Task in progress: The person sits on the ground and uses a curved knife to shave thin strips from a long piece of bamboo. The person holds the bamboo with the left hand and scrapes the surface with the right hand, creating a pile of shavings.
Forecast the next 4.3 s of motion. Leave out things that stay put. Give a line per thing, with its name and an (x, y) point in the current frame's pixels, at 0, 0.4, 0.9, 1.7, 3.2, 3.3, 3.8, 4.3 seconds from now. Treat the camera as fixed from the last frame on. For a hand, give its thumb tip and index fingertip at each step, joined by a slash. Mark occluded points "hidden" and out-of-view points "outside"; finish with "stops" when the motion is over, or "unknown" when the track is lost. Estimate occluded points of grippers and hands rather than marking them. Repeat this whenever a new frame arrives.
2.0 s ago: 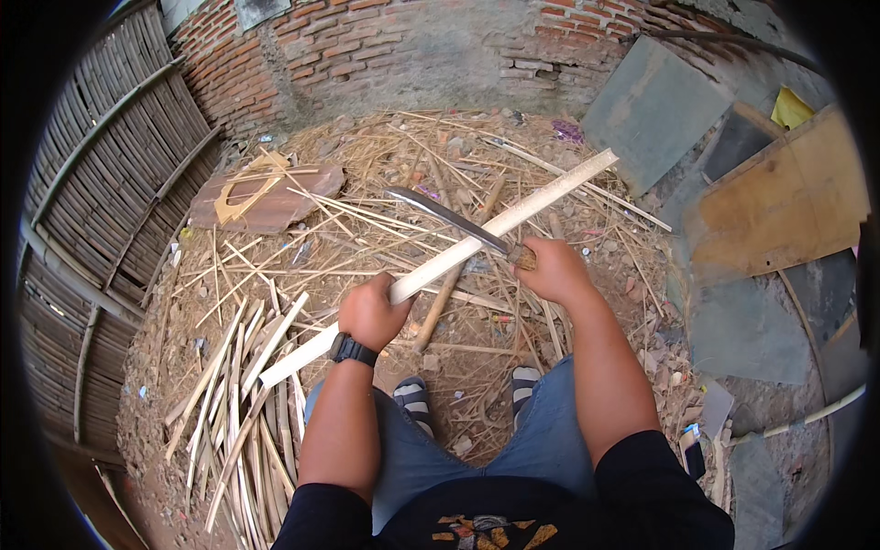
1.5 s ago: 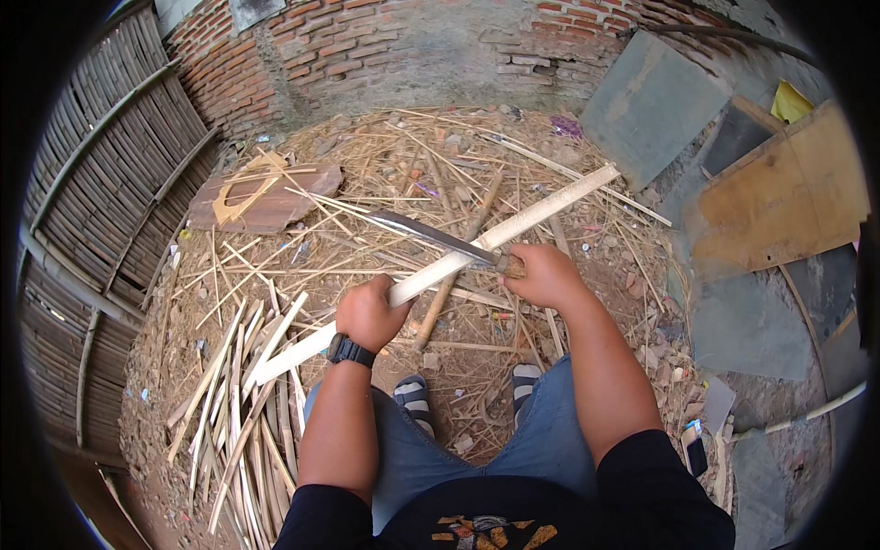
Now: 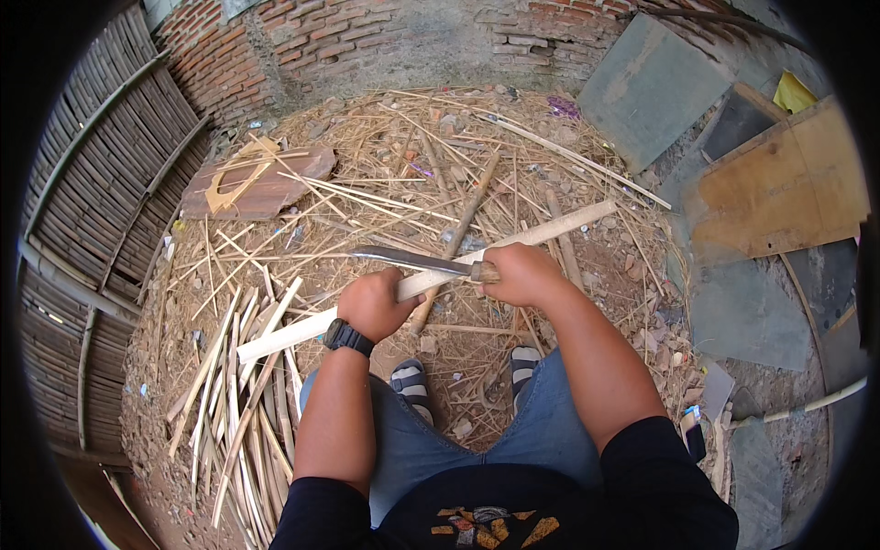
long pale bamboo slat: (428, 279) (427, 282) (425, 298) (421, 256) (432, 246) (429, 237) (428, 252) (428, 253)
curved knife with wooden handle: (428, 263) (426, 267) (421, 285) (432, 236) (426, 247) (441, 214) (425, 244) (462, 207)
left hand: (422, 299)/(397, 291) (423, 303)/(398, 292) (428, 317)/(405, 298) (405, 284)/(380, 283) (404, 279)/(380, 279) (401, 277)/(378, 277) (402, 283)/(379, 282) (405, 283)/(384, 281)
right hand: (485, 293)/(492, 272) (484, 295)/(489, 274) (478, 308)/(480, 284) (498, 273)/(504, 251) (494, 276)/(500, 254) (503, 258)/(511, 237) (493, 277)/(498, 253) (509, 257)/(520, 233)

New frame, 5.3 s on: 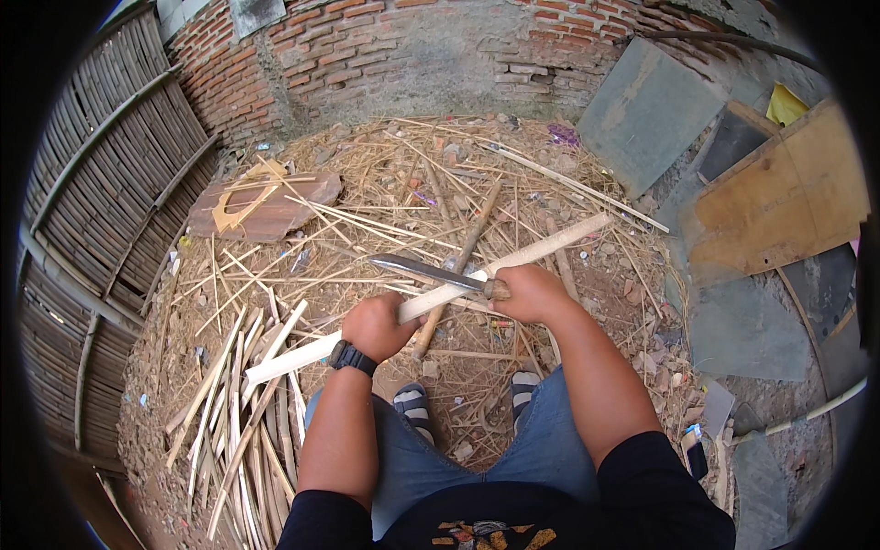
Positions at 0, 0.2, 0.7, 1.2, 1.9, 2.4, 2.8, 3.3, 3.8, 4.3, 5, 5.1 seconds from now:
long pale bamboo slat: (429, 300) (428, 301) (428, 311) (428, 317) (432, 321) (433, 323) (432, 324) (431, 326) (430, 325) (421, 312) (430, 279) (427, 283)
curved knife with wooden handle: (440, 274) (438, 277) (429, 293) (427, 301) (426, 304) (426, 307) (426, 308) (424, 311) (425, 310) (436, 293) (468, 232) (472, 232)
left hand: (424, 321)/(398, 315) (424, 323)/(399, 316) (427, 328)/(402, 319) (433, 334)/(408, 317) (436, 338)/(415, 318) (435, 341)/(415, 320) (436, 342)/(416, 320) (436, 343)/(416, 321) (439, 340)/(416, 322) (423, 328)/(402, 312) (403, 309)/(388, 302) (404, 309)/(389, 302)
right hand: (494, 309)/(502, 289) (493, 311)/(500, 290) (485, 323)/(492, 302) (481, 328)/(489, 307) (478, 330)/(481, 305) (478, 333)/(483, 308) (479, 334)/(482, 307) (478, 334)/(484, 310) (478, 335)/(482, 311) (493, 322)/(499, 298) (512, 283)/(517, 261) (513, 284)/(519, 263)

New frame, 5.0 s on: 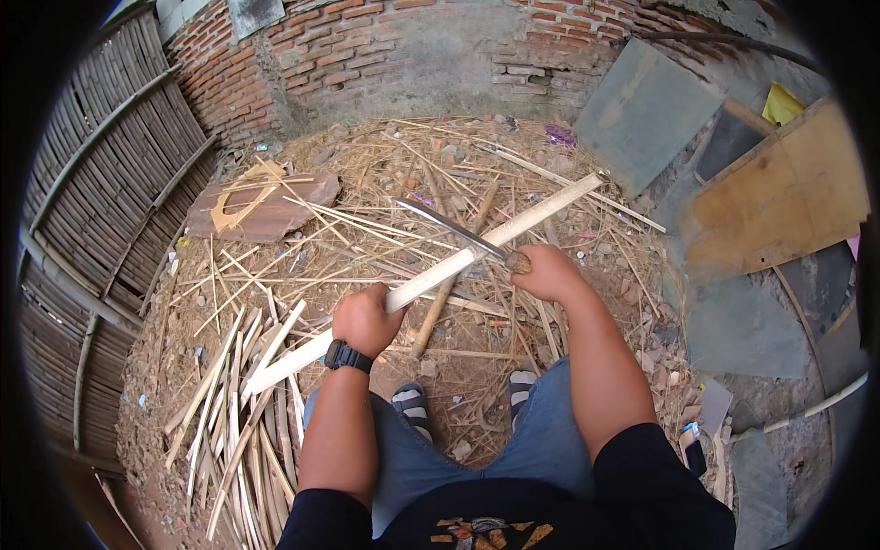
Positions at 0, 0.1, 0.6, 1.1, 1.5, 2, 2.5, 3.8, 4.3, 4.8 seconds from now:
curved knife with wooden handle: (463, 232) (467, 232) (476, 217) (477, 220) (432, 261) (437, 261) (450, 249) (455, 243) (449, 242) (449, 237)
right hand: (507, 283)/(512, 261) (508, 284)/(515, 263) (513, 273)/(523, 253) (511, 277)/(523, 257) (491, 299)/(498, 275) (491, 299)/(497, 276) (496, 293)/(508, 270) (506, 288)/(516, 266) stops

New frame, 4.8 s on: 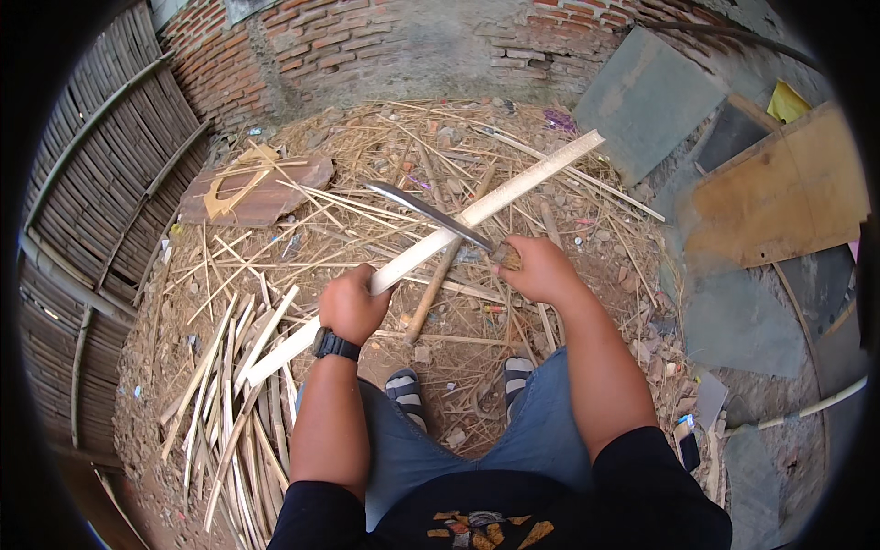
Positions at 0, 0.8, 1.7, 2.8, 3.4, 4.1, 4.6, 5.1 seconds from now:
long pale bamboo slat: (425, 249) (422, 252) (420, 256) (419, 260) (423, 266) stops
curved knife with wooden handle: (447, 220) (466, 199) (463, 207) (452, 219) (446, 226) (440, 239) stops
left hand: (388, 286)/(372, 283) (394, 286)/(377, 283) (393, 288)/(377, 284) (388, 293)/(373, 288) (397, 294)/(379, 290) (406, 297)/(384, 295) (396, 298)/(383, 291) (404, 296)/(383, 292)
right hand: (500, 270)/(508, 250) (508, 257)/(519, 234) (506, 258)/(517, 237) (497, 268)/(512, 247) (494, 274)/(504, 251) stops

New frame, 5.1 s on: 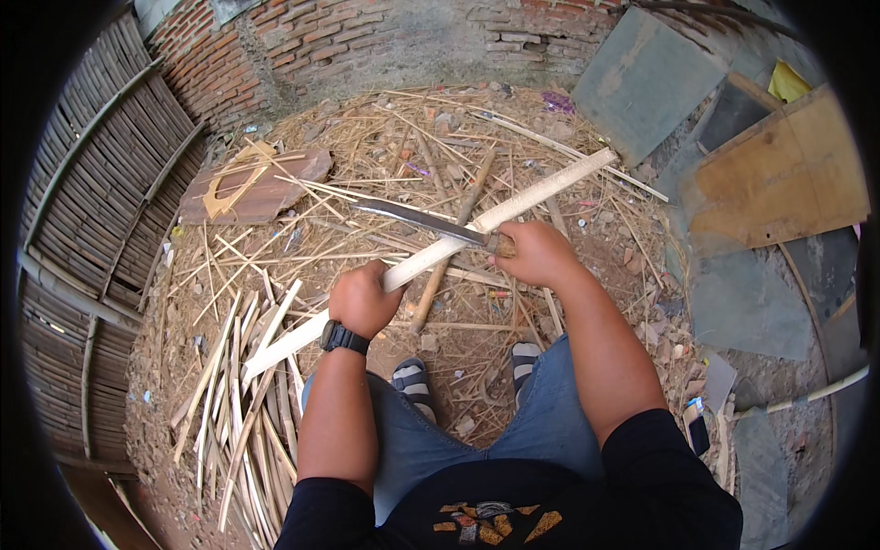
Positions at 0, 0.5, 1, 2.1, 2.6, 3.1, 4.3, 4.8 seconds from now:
long pale bamboo slat: (430, 256) (428, 258) (427, 264) (425, 270) (425, 272) (424, 262) (425, 269) (424, 276)
curved knife with wooden handle: (436, 223) (437, 227) (431, 241) (427, 250) (422, 256) (431, 236) (422, 254) (422, 261)
right hand: (494, 264)/(500, 236) (496, 265)/(500, 239) (491, 273)/(498, 250) (488, 280)/(495, 260) (483, 285)/(489, 263) (488, 272)/(496, 252) (482, 282)/(487, 260) (480, 289)/(483, 265)

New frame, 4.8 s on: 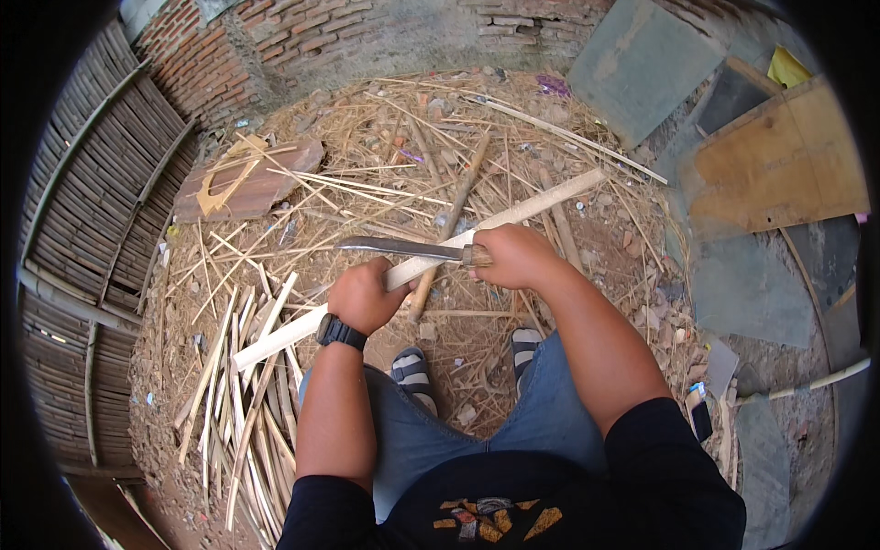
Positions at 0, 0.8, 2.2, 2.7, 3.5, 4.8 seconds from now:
long pale bamboo slat: (419, 264) (419, 269) (412, 258) (416, 228) (423, 220) (420, 214)
curved knife with wooden handle: (417, 249) (415, 256) (430, 234) (429, 203) (424, 209) (493, 136)
left hand: (412, 285)/(387, 279) (416, 290)/(389, 280) (392, 283)/(369, 280) (372, 271)/(359, 267) (379, 267)/(365, 262) (380, 264)/(364, 260)
right hand: (477, 276)/(480, 251) (474, 282)/(479, 258) (496, 266)/(497, 244) (505, 235)/(512, 217) (499, 243)/(507, 222) (522, 207)/(533, 194)

